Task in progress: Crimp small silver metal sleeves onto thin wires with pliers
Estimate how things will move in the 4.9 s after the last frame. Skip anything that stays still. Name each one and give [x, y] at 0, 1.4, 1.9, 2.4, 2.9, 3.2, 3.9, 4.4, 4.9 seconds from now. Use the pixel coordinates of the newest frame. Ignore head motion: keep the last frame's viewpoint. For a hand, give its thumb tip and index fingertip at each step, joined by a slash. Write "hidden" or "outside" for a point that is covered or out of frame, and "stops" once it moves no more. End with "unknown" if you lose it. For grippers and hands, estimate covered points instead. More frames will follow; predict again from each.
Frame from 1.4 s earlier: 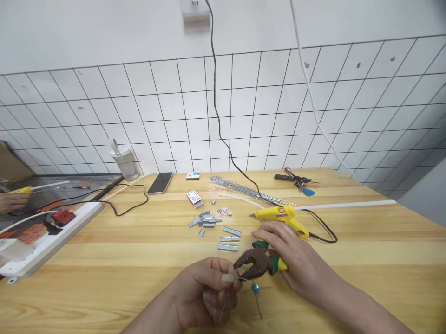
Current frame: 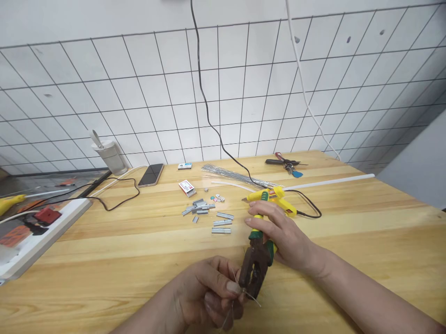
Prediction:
yellow-green handled pliers: [261, 249] [257, 231] [252, 233] [260, 231] [279, 237] stops
thin bent metal wire: [237, 295] [225, 252] [216, 240] [205, 227] [212, 233] stops
yellow hot glue gun: [275, 198] [275, 198] [275, 198] [275, 198] [275, 198] [271, 192] [279, 188] [285, 191] [285, 191]
left hand: [234, 294]/[241, 298] [226, 247]/[221, 251] [218, 231]/[218, 238] [208, 221]/[208, 226] [213, 224]/[212, 227] [218, 227]/[215, 231] stops
right hand: [265, 233]/[246, 224] [279, 229]/[252, 216] [273, 238]/[250, 226] [272, 238]/[262, 233] [277, 222]/[285, 222] [271, 199]/[281, 203] [280, 200]/[286, 203] [290, 200]/[294, 201] [292, 203]/[298, 205]

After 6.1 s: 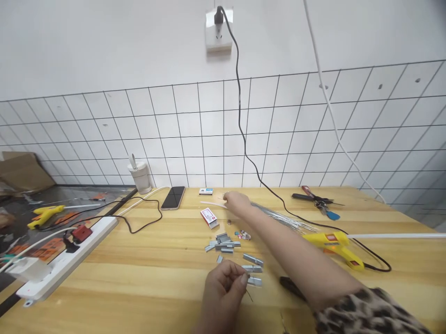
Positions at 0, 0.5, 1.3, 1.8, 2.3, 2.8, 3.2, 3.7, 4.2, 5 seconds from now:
yellow-green handled pliers: [293, 287] [332, 301] [309, 252] [271, 253] [270, 256] [276, 255] [282, 262] [284, 263] [284, 266] [282, 268]
thin bent metal wire: [247, 289] [260, 298] [238, 261] [222, 255] [227, 260] [231, 283] [235, 296] [241, 295] stops
left hand: [251, 273]/[248, 283] [260, 282]/[252, 290] [240, 250]/[236, 254] [220, 245]/[219, 251] [225, 248]/[223, 256] [230, 276]/[225, 282] [234, 293]/[236, 296] [239, 288]/[240, 291] [242, 284]/[242, 289] [244, 286]/[240, 288]
right hand: [223, 203]/[225, 199] [320, 303]/[307, 292] [319, 281]/[291, 248] [283, 279]/[259, 239] [299, 267]/[263, 235] [302, 257]/[270, 229] [305, 255]/[273, 232] [308, 258]/[272, 235] [308, 271]/[269, 241] [307, 276]/[265, 245]

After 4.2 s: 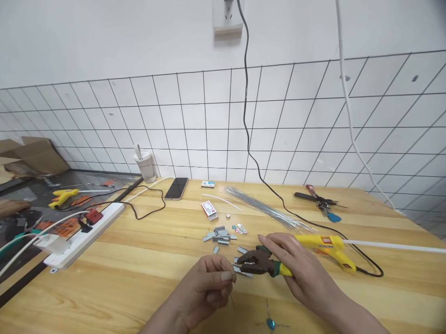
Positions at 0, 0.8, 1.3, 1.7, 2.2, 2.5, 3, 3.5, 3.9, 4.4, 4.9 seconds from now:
yellow-green handled pliers: [273, 263] [271, 264] [275, 260] [282, 268] [282, 267] [281, 267] [280, 268] [274, 262] [265, 262] [279, 247] [277, 262]
thin bent metal wire: [231, 286] [228, 285] [223, 284] [228, 298] [231, 300] [230, 299] [231, 298] [231, 274] [222, 264] [220, 264] [224, 286]
left hand: [231, 277]/[231, 280] [232, 279]/[229, 280] [223, 276]/[220, 279] [229, 293]/[232, 293] [231, 296]/[234, 292] [231, 293]/[229, 292] [232, 294]/[230, 293] [232, 275]/[226, 278] [227, 261]/[226, 271] [221, 264]/[215, 267] [227, 281]/[223, 281]
right hand: [296, 270]/[261, 240] [295, 273]/[258, 242] [299, 266]/[264, 237] [307, 260]/[272, 239] [303, 253]/[271, 243] [300, 251]/[270, 244] [297, 252]/[268, 245] [301, 259]/[265, 241] [293, 274]/[258, 249] [303, 260]/[273, 229] [304, 253]/[271, 237]

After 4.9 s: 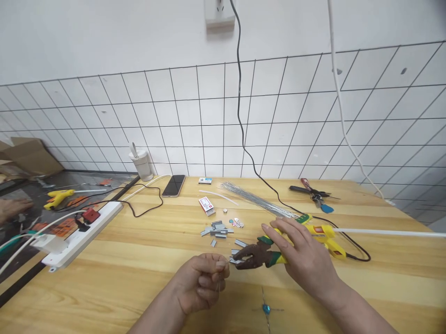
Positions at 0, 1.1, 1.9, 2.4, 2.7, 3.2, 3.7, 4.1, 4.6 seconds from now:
yellow-green handled pliers: [270, 251] [268, 256] [266, 264] [254, 252] [268, 241] [261, 249] [259, 249] [251, 254] [266, 242]
thin bent metal wire: [220, 276] [223, 282] [230, 292] [221, 256] [221, 253] [225, 264] [224, 262] [217, 252] [220, 257]
left hand: [223, 271]/[219, 271] [225, 278]/[221, 279] [229, 291]/[233, 290] [223, 248]/[220, 252] [222, 254]/[213, 262] [226, 252]/[221, 260] [228, 253]/[222, 257] [219, 248]/[219, 255] [221, 250]/[217, 256]
right hand: [296, 242]/[265, 228] [293, 248]/[259, 229] [286, 260]/[254, 242] [274, 263]/[248, 239] [287, 254]/[258, 225] [285, 262]/[254, 232] [280, 262]/[252, 238] [266, 265]/[244, 247] [286, 258]/[258, 228]

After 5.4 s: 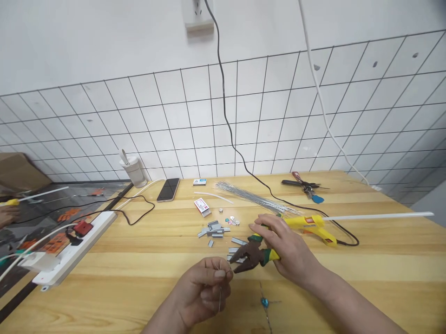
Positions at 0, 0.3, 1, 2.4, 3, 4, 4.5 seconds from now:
yellow-green handled pliers: [263, 250] [262, 253] [262, 265] [263, 258] [255, 245] [259, 245] [258, 245]
thin bent metal wire: [222, 281] [223, 289] [232, 309] [228, 293] [215, 259] stops
left hand: [221, 278]/[225, 277] [224, 286]/[229, 283] [233, 307]/[242, 309] [237, 281]/[233, 284] [216, 247]/[214, 252] [222, 250]/[219, 254] [225, 254]/[223, 256]
right hand: [281, 247]/[251, 227] [282, 250]/[252, 229] [278, 254]/[250, 241] [280, 252]/[253, 238] [276, 258]/[248, 235] [284, 251]/[255, 231] [286, 253]/[254, 230]

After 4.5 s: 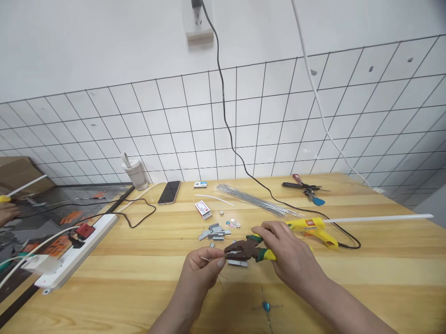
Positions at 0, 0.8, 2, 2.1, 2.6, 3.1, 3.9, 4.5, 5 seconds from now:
yellow-green handled pliers: [259, 248] [259, 247] [260, 246] [260, 246] [260, 248] [259, 249] [263, 244] [267, 250] [269, 251]
thin bent metal wire: [215, 263] [217, 263] [216, 268] [216, 268] [213, 264] [218, 261] [222, 260] [228, 275] [223, 293]
left hand: [226, 257]/[224, 259] [224, 254]/[222, 254] [223, 253]/[222, 256] [223, 254]/[222, 258] [225, 254]/[223, 262] [225, 254]/[222, 259] [222, 259]/[215, 266] [227, 271]/[218, 276] [229, 278]/[223, 280]
right hand: [287, 256]/[255, 233] [285, 257]/[254, 230] [289, 252]/[258, 229] [288, 250]/[258, 228] [289, 250]/[259, 231] [287, 254]/[258, 237] [290, 242]/[260, 223] [288, 238]/[260, 225] [287, 235]/[263, 228]

